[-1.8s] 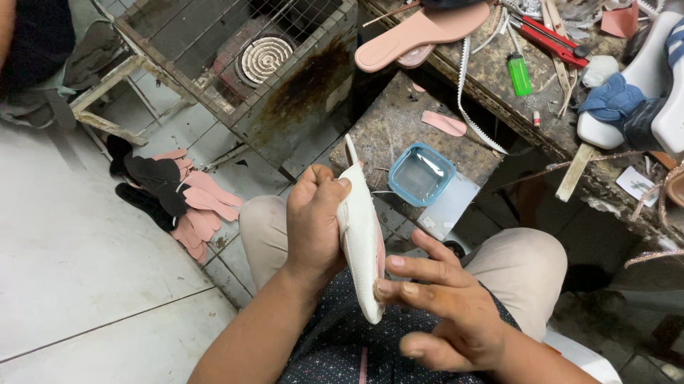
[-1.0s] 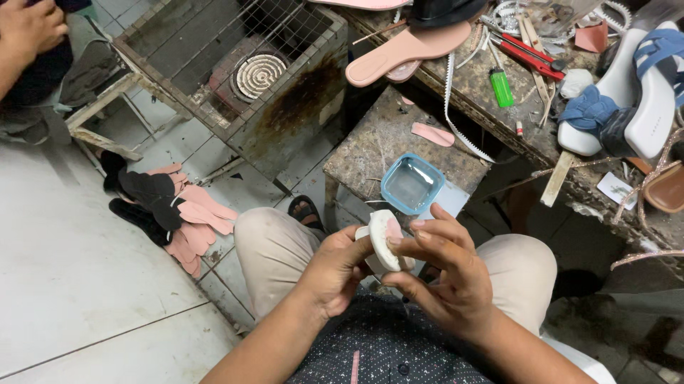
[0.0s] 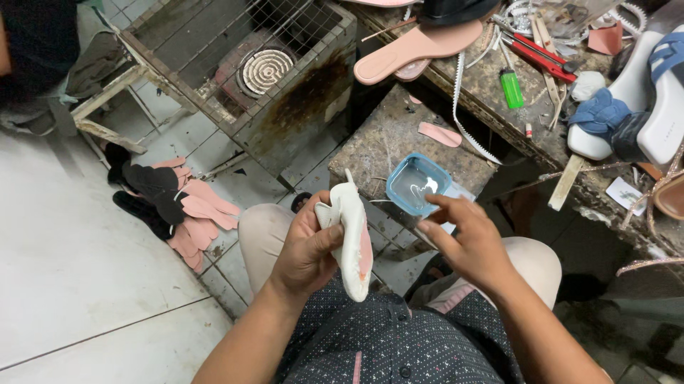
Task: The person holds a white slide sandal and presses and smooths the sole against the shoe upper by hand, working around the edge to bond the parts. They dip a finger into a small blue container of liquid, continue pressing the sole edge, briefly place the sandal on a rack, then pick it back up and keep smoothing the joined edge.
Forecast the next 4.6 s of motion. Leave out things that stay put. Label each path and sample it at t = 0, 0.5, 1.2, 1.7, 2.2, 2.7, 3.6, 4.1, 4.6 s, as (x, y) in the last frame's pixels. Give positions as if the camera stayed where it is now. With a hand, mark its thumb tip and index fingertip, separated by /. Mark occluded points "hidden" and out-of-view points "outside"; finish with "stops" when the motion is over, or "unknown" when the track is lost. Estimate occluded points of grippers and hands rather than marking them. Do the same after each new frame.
white slide sandal: (351, 239) (363, 232) (365, 238) (363, 236) (364, 236) (366, 241) (371, 247) (373, 249) (376, 254)
left hand: (338, 228)/(345, 202) (355, 231)/(354, 203) (360, 245)/(356, 213) (357, 240)/(354, 210) (359, 237)/(355, 209) (361, 236)/(358, 211) (364, 233)/(365, 216) (366, 232)/(368, 220) (366, 234)/(373, 229)
right hand: (424, 231)/(428, 200) (426, 327)/(418, 259) (439, 306)/(425, 248) (437, 318)/(427, 269) (429, 317)/(424, 270) (422, 311)/(421, 264) (421, 305)/(429, 245) (413, 307)/(418, 246) (421, 301)/(426, 252)

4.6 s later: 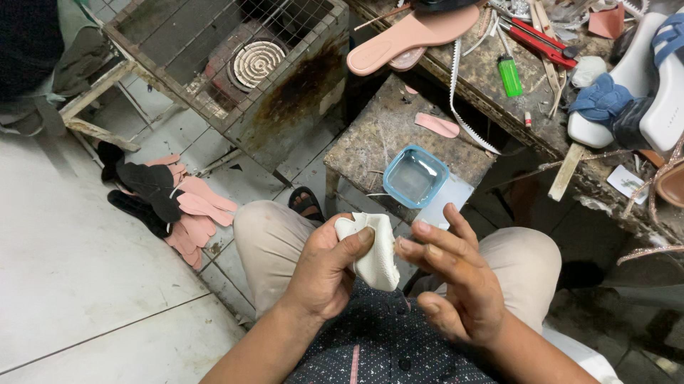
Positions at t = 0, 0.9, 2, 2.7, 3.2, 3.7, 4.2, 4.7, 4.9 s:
white slide sandal: (374, 250) (372, 249) (369, 235) (417, 214) (337, 203) (353, 226) (363, 235) (365, 241) (365, 242)
left hand: (363, 230)/(371, 225) (362, 230)/(374, 225) (354, 220)/(369, 216) (390, 275)/(387, 244) (318, 222)/(335, 220) (315, 254)/(335, 248) (338, 278)/(357, 256) (342, 288)/(359, 266) (341, 288)/(357, 266)
right hand: (420, 298)/(424, 249) (415, 298)/(416, 254) (405, 294)/(445, 236) (446, 209)/(494, 153) (401, 213)/(416, 172) (421, 215)/(428, 183) (443, 271)/(450, 215) (451, 265)/(461, 209) (449, 271)/(457, 219)

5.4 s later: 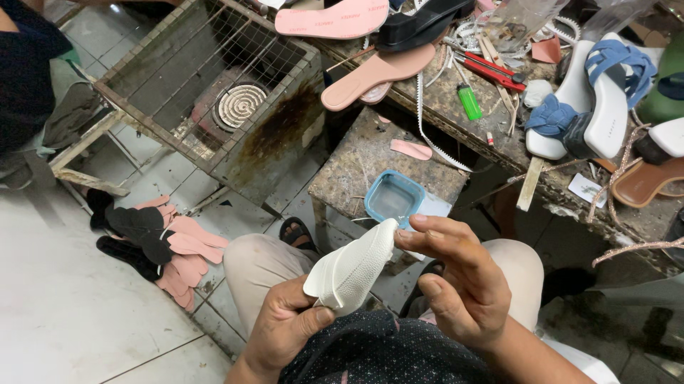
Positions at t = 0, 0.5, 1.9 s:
right hand: (429, 281)/(433, 234) (436, 278)/(436, 237) (415, 281)/(419, 245)

